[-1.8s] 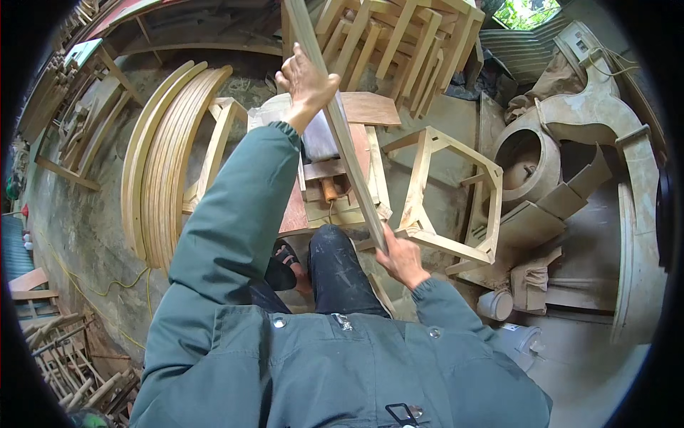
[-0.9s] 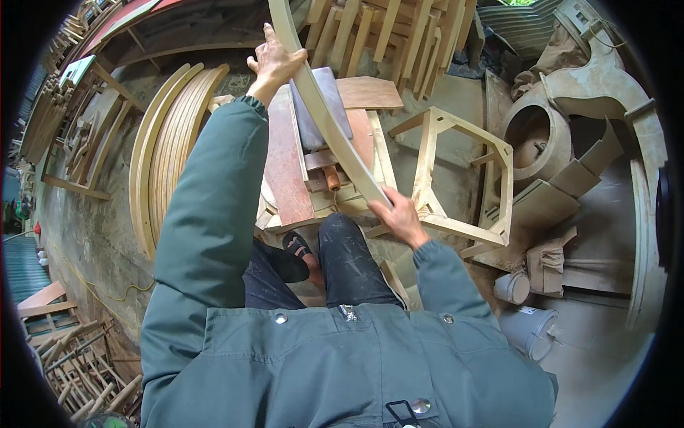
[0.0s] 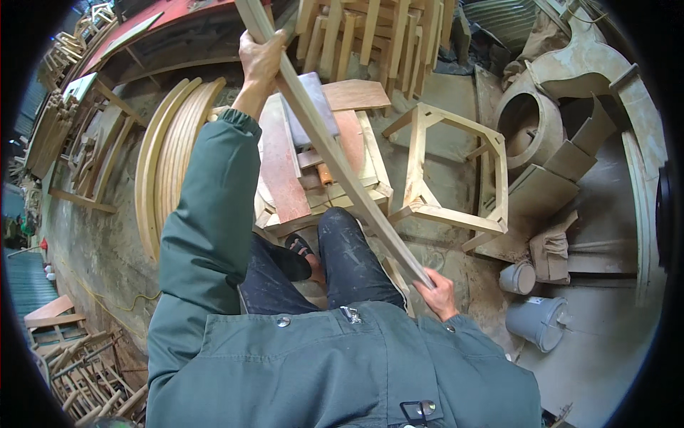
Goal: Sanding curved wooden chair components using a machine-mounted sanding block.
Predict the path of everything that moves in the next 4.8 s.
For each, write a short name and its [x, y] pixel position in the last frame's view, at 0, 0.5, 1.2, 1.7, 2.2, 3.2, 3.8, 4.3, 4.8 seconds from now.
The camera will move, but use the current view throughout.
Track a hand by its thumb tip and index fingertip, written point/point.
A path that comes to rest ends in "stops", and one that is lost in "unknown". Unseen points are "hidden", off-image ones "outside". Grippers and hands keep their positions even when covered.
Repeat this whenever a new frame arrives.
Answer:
curved wooden chair slat: [324, 141] [257, 109] [336, 123] [370, 193] [338, 135] [367, 176] [308, 91] [366, 200] [346, 165]
left hand: [285, 32]/[269, 33] [197, 87]/[243, 79] [359, 143]/[347, 118] [394, 197]/[379, 172] [358, 125]/[345, 114] [354, 117]/[349, 102] [356, 198]/[350, 179] [363, 176]/[351, 145] [356, 171]/[330, 142]
right hand: [415, 283]/[422, 269] [391, 262]/[395, 221] [382, 225]/[378, 182] [454, 349]/[454, 304] [422, 265]/[409, 211] [489, 340]/[495, 287] [366, 166]/[366, 143] [438, 320]/[442, 303] [423, 265]/[433, 237]

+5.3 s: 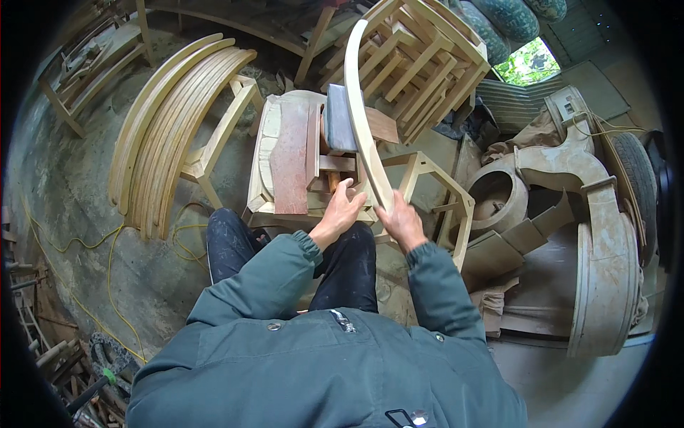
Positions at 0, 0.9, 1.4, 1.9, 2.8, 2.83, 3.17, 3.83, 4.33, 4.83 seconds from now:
curved wooden chair slat: [358, 116] [356, 145] [376, 188] [363, 225] [344, 220] [346, 220] [385, 196] [363, 125] [371, 147] [367, 123]
left hand: [365, 196]/[348, 180] [373, 192]/[365, 188] [364, 209]/[358, 210] [352, 162]/[354, 176] [280, 121]/[284, 129] [285, 122]/[289, 130] [377, 149]/[371, 148] [253, 221]/[251, 213] [272, 245]/[268, 232] [303, 251]/[301, 237]
right hand: [377, 209]/[393, 193] [365, 227]/[375, 198] [401, 323]/[407, 289] [394, 369]/[404, 335] [396, 334]/[397, 320] [395, 337]/[395, 320] [396, 322]/[400, 296] [364, 178]/[376, 154] [389, 249]/[401, 215] [373, 161]/[381, 140]

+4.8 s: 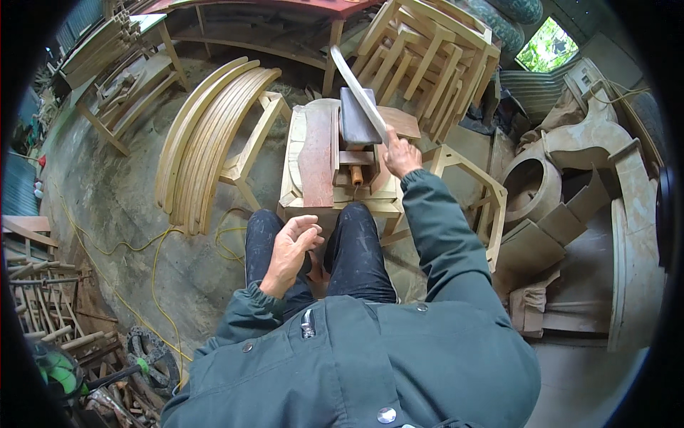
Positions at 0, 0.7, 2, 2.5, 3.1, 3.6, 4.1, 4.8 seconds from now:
curved wooden chair slat: [374, 116] [357, 219] [305, 231] [280, 226] [398, 176] [483, 219] stops
left hand: [315, 228]/[315, 218] [317, 142]/[321, 150] [189, 164]/[211, 164] [171, 162]/[203, 143] [402, 247]/[402, 228] [355, 251]/[357, 234] [337, 248]/[337, 231] [326, 242]/[328, 226]
right hand: [385, 150]/[390, 129] [464, 290]/[470, 268] [429, 277]/[437, 256] [484, 272]/[486, 269] [413, 313]/[425, 309] [461, 293]/[470, 297] [461, 292]/[479, 288] [473, 297]/[483, 291]

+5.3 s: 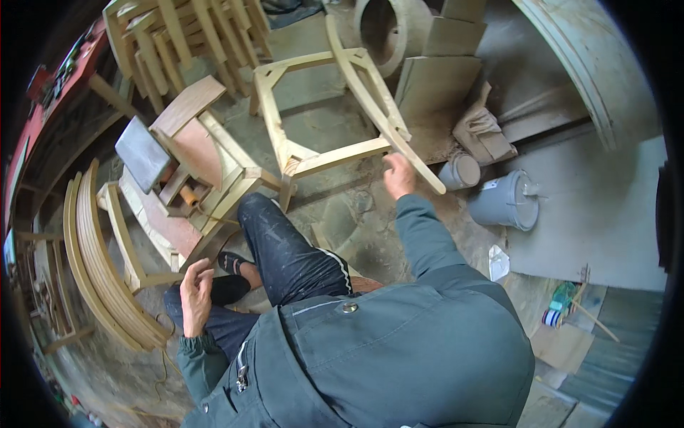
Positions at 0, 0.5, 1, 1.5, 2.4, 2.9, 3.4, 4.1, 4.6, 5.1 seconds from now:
curved wooden chair slat: [371, 109] [371, 109] [371, 109] [371, 109] [364, 99] [360, 100] [362, 108] stops
curved wooden chair slat: [80, 262] [80, 262] [91, 283] [89, 281] [53, 285] hidden [33, 318] [89, 227] [220, 181] [246, 176]
left hand: [206, 273]/[206, 263] [157, 301]/[162, 297] [149, 331]/[145, 337] [139, 335]/[132, 339] [121, 323]/[110, 312] [92, 351]/[73, 339] [104, 339]/[83, 325] [96, 248]/[96, 236] [200, 182]/[181, 176] [212, 162]/[179, 163]
right hand: [388, 169]/[386, 160] [375, 252]/[375, 254] [366, 212]/[367, 215] [353, 224]/[356, 222] [415, 187]/[431, 166] [410, 179]/[418, 166] [411, 192]/[418, 174] [286, 238]/[287, 174] [348, 258]/[344, 239] [378, 273]/[380, 256]

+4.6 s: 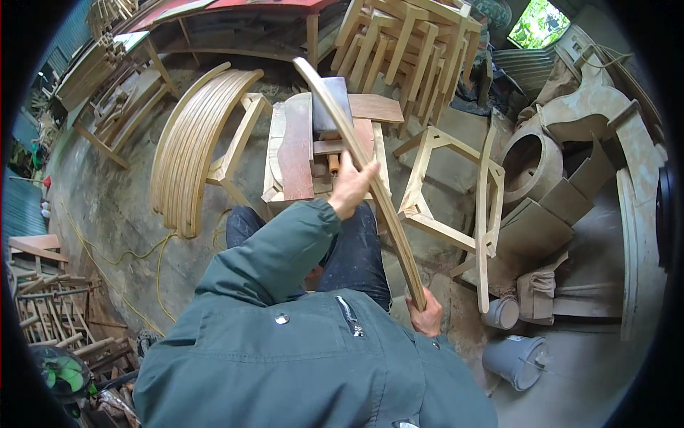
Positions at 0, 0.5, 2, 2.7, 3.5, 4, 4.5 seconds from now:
curved wooden chair slat: [371, 177] [391, 189] [407, 141] [446, 68] [385, 146] [360, 131] [347, 116]
left hand: [377, 163]/[360, 147] [391, 160]/[361, 139] [369, 113]/[372, 89] [375, 90]/[376, 82] [362, 114]/[360, 99] [343, 91]/[335, 78] [332, 71]/[321, 62]
right hand: [407, 300]/[417, 285] [413, 330]/[423, 319] [457, 294]/[481, 245] [652, 180]/[617, 94] [422, 297]/[447, 267] [387, 246]/[405, 212] [364, 188]/[377, 155]

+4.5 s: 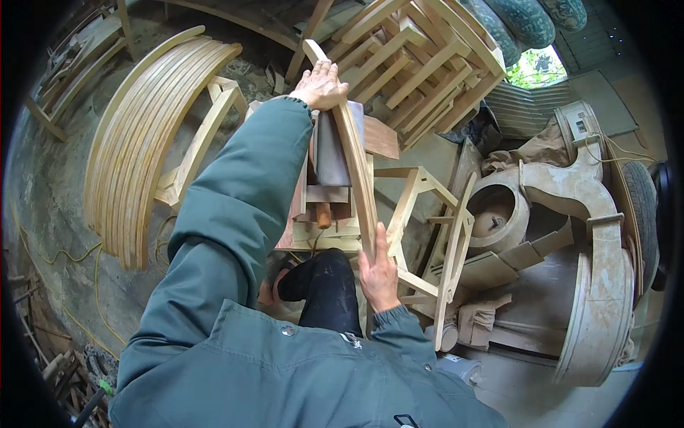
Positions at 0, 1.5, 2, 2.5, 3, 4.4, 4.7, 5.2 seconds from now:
curved wooden chair slat: [356, 158] [364, 174] [359, 149] [346, 125] [346, 108] [367, 161] [365, 156] [352, 107]
left hand: [346, 86]/[333, 66] [347, 90]/[335, 72] [337, 73]/[324, 58] [332, 69]/[319, 55] [342, 69]/[328, 50] [376, 159]/[360, 119] [370, 146]/[356, 109] [236, 202]/[221, 183]
right hand: [362, 255]/[385, 223] [372, 302]/[397, 269] [377, 270]/[395, 237] [366, 224]/[380, 186] [351, 173]/[366, 141] [365, 272]/[387, 242] [359, 256]/[377, 226] [350, 153]/[365, 127]

